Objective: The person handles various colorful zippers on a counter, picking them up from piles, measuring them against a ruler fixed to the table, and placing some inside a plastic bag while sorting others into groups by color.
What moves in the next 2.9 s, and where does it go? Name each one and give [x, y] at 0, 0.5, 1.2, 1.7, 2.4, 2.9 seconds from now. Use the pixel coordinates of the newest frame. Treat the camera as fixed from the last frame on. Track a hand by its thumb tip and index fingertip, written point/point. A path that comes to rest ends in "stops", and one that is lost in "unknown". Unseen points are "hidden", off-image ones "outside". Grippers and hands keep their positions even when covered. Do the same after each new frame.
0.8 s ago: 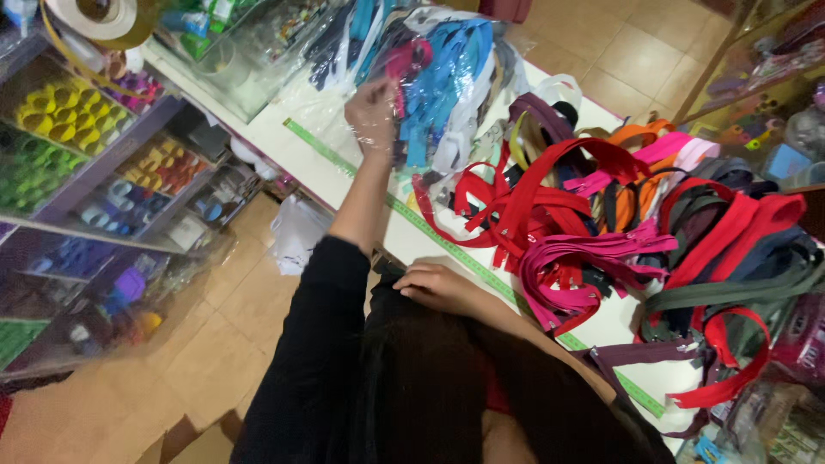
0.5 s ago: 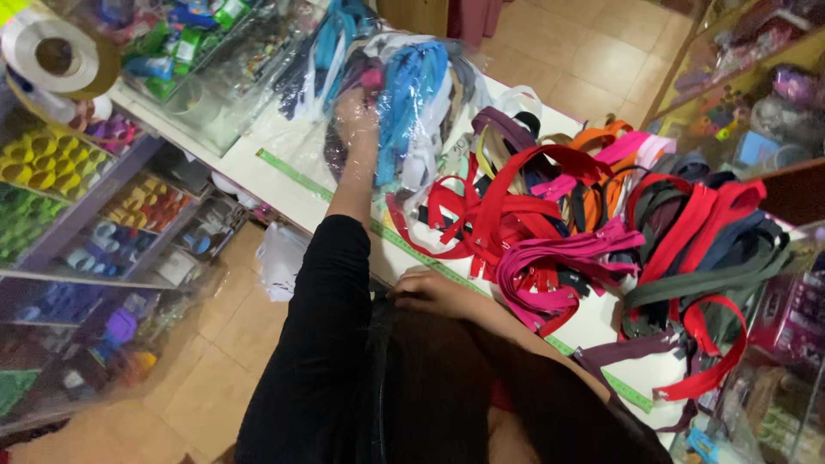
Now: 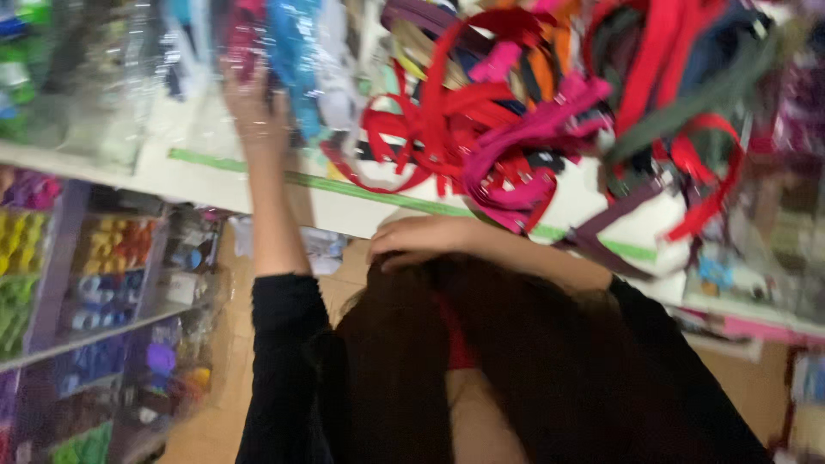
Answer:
bunch of magenta zippers: [516, 142] [503, 149] [512, 150] [491, 158] [535, 144] [535, 144]
long magenta zipper: hidden hidden hidden [462, 139] [360, 172] [285, 213]
left hand: [281, 89]/[261, 56] [400, 179]/[405, 170] [502, 173]/[498, 133] [442, 142]/[437, 131] [283, 146]/[275, 138] [203, 206]/[201, 199]
right hand: [382, 272]/[370, 265] [541, 117]/[557, 96] [535, 110]/[530, 107] [492, 139]/[495, 123] [406, 187]/[394, 157] [369, 226]/[364, 218]

